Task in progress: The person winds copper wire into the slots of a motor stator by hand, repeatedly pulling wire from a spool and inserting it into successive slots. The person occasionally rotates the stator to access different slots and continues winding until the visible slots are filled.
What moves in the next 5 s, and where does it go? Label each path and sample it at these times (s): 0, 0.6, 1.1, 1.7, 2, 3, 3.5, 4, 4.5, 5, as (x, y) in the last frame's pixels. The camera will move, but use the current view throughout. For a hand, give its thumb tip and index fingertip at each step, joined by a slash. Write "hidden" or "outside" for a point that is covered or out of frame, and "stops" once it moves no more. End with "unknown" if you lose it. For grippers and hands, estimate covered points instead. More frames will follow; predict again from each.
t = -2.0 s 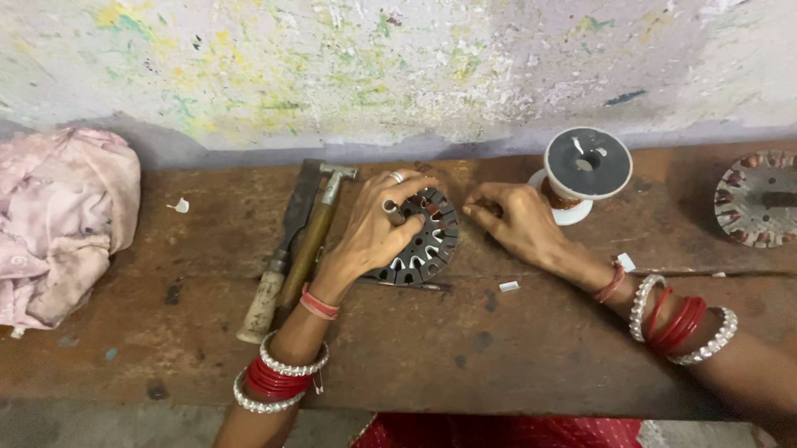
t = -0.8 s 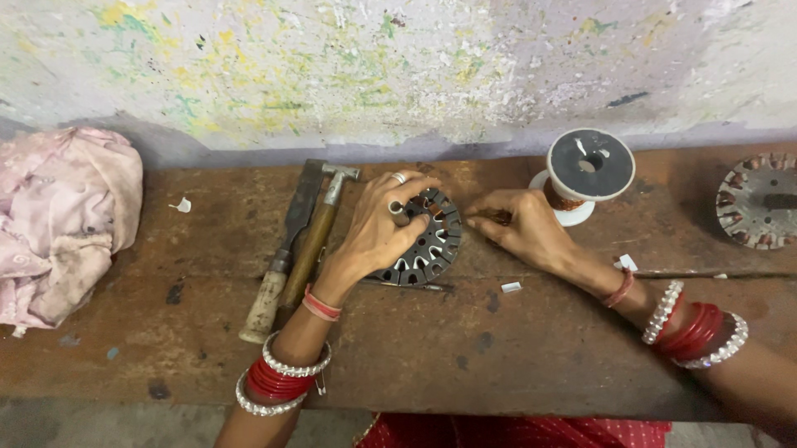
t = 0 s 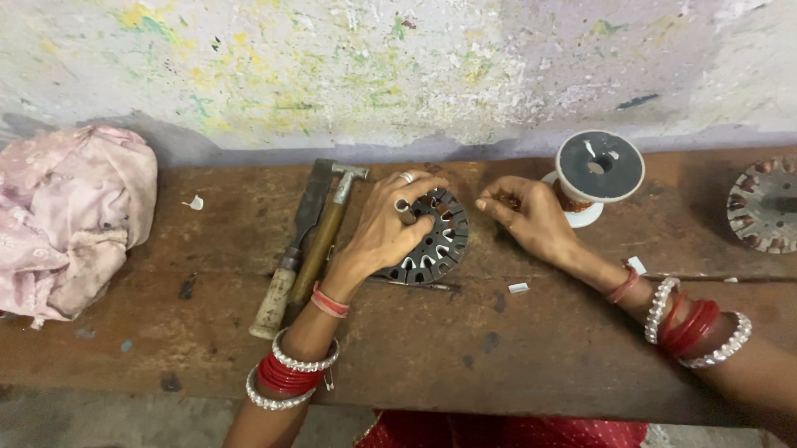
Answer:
white spool of copper wire: (592, 177) (592, 177) (592, 177) (601, 150) (605, 130) (629, 108) (607, 130) (604, 129) (601, 164) (606, 196)
left hand: (427, 224)/(441, 185) (431, 210)/(426, 156) (425, 198)/(418, 160) (556, 226)/(547, 154) (564, 183)/(494, 129) (549, 209)/(552, 213) (552, 206)/(556, 206) (535, 199)/(541, 201) (528, 200)/(534, 198) (533, 203)/(540, 193)
right hand: (481, 205)/(484, 202) (471, 251)/(474, 204) (566, 155)/(549, 127) (570, 172)/(606, 93) (600, 153)/(643, 74) (620, 139)/(670, 88) (622, 153)/(648, 108) (645, 137)/(645, 107) (672, 143)/(603, 132) (665, 169)/(597, 165)

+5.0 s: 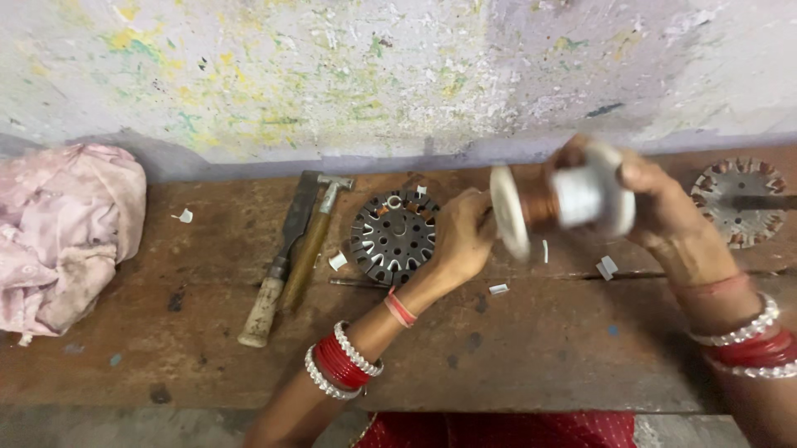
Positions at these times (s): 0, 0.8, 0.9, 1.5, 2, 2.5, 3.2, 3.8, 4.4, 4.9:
white spool of copper wire: (564, 200) (593, 132) (576, 157) (594, 133) (578, 149) (576, 166) (571, 159) (589, 182) (567, 146) (581, 177)
left hand: (507, 210)/(515, 200) (521, 215)/(524, 218) (522, 217)/(525, 218) (525, 220)/(525, 224) (520, 219)/(521, 222) (513, 217)/(516, 216) (524, 223)/(523, 228) (507, 207)/(514, 208) (518, 212)/(515, 213) (504, 203)/(516, 194)
right hand: (620, 175)/(562, 172) (661, 126)/(627, 117) (585, 152)/(604, 131) (618, 121)/(628, 107) (632, 151)/(614, 129) (645, 145)/(599, 137) (628, 125)/(600, 138) (615, 138)/(576, 133) (617, 145)/(603, 111) (625, 146)/(586, 128)

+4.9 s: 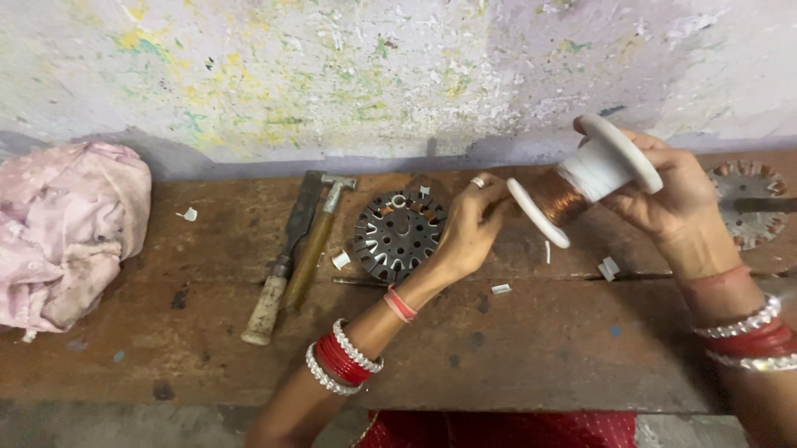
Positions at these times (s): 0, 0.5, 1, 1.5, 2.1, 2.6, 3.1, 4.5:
white spool of copper wire: (583, 178) (547, 151) (561, 173) (553, 179) stops
left hand: (506, 203)/(518, 195) (519, 217)/(522, 212) (509, 217)/(511, 212) (501, 211)/(508, 205) (521, 211)/(531, 197) (428, 209)/(402, 161) (413, 204)/(412, 189) (416, 213)/(416, 195)
right hand: (626, 147)/(587, 129) (593, 153)/(579, 123) (587, 147)/(577, 121) (548, 178)/(555, 149) (517, 204)/(511, 186) (467, 244)/(457, 225) (462, 238)/(459, 226) (453, 231)/(450, 218)

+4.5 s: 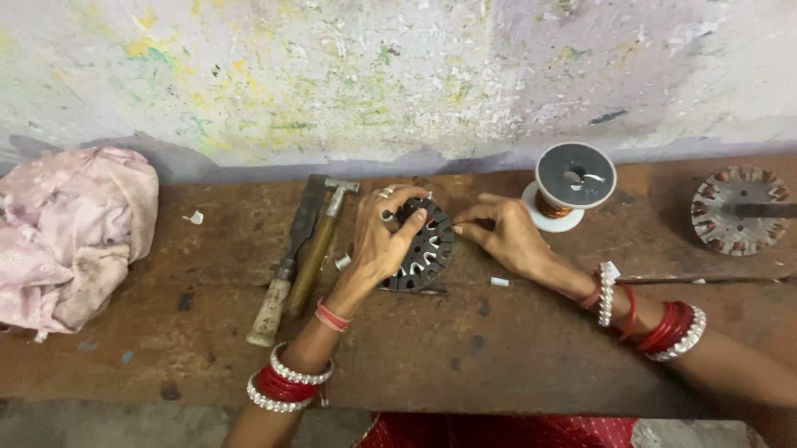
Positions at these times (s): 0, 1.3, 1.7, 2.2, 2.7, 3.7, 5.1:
right hand: (459, 231)/(457, 219) (475, 243)/(465, 227) (464, 221)/(462, 214) (463, 248)/(466, 250) (463, 232)/(462, 224) (472, 244)/(467, 230) (469, 234)/(469, 221)

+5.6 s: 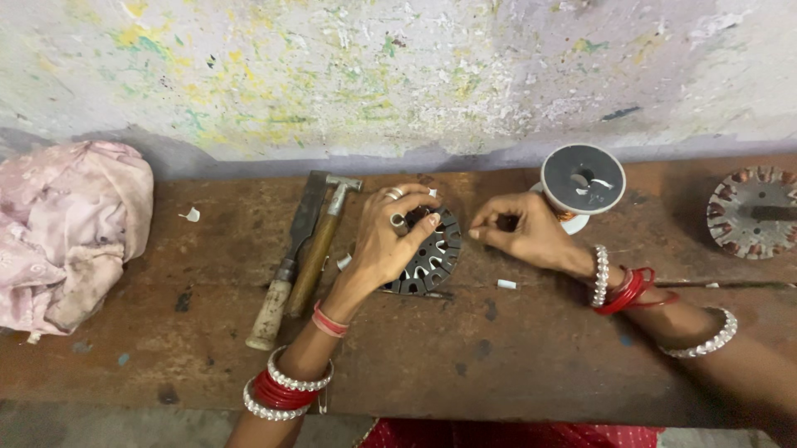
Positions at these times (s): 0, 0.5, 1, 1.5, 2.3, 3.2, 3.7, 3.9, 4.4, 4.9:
white spool of copper wire: (578, 187) (578, 187) (578, 187) (583, 178) (619, 131) (560, 175) (619, 139) (617, 218) (617, 184) (623, 172)
left hand: (436, 221)/(435, 206) (434, 222)/(432, 206) (429, 213)/(411, 171) (559, 231)/(545, 174) (560, 222)/(542, 179) (558, 229)/(546, 193) (550, 205)/(561, 209) (530, 195)/(540, 198) (554, 215)/(556, 214) (552, 213)/(557, 219)
right hand: (474, 234)/(472, 230) (494, 223)/(494, 208) (585, 137)/(576, 133) (566, 194)/(589, 129) (677, 114)/(649, 112) (625, 164)/(588, 139) (614, 149)/(657, 103) (631, 191)/(589, 173) (610, 192)/(611, 146) (630, 165)/(642, 142)

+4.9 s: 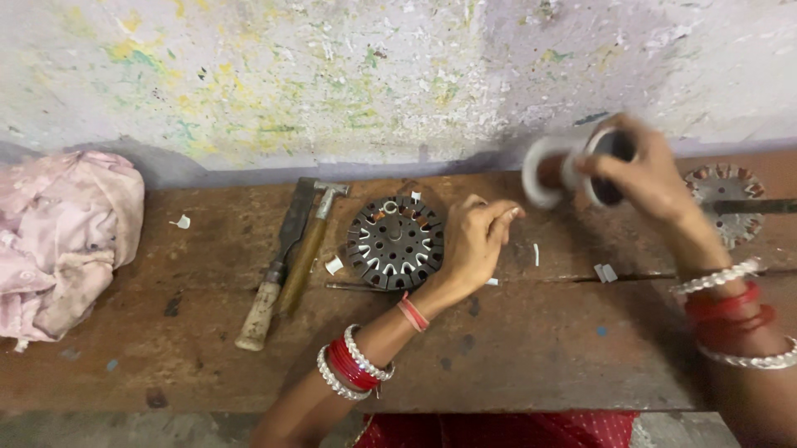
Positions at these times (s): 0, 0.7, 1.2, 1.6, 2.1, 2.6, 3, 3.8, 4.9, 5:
white spool of copper wire: (578, 171) (532, 180) (506, 193) (517, 197) (509, 202) (516, 181) stops
left hand: (514, 211)/(520, 217) (501, 209)/(475, 158) (500, 213)/(462, 168) (497, 221)/(466, 165) (497, 217)/(484, 170) (410, 242)/(391, 173) (406, 228)/(405, 197) (400, 233)/(407, 195) (408, 233)/(409, 195) (410, 233)/(410, 196)
right hand: (583, 164)/(596, 143) (589, 137)/(543, 161) (549, 161)/(549, 168) (546, 165)/(545, 159) (509, 219)/(504, 161) (475, 217)/(476, 195) (446, 240)/(442, 230) (446, 231)/(445, 223) (457, 223)/(459, 222) (458, 223)/(456, 223)

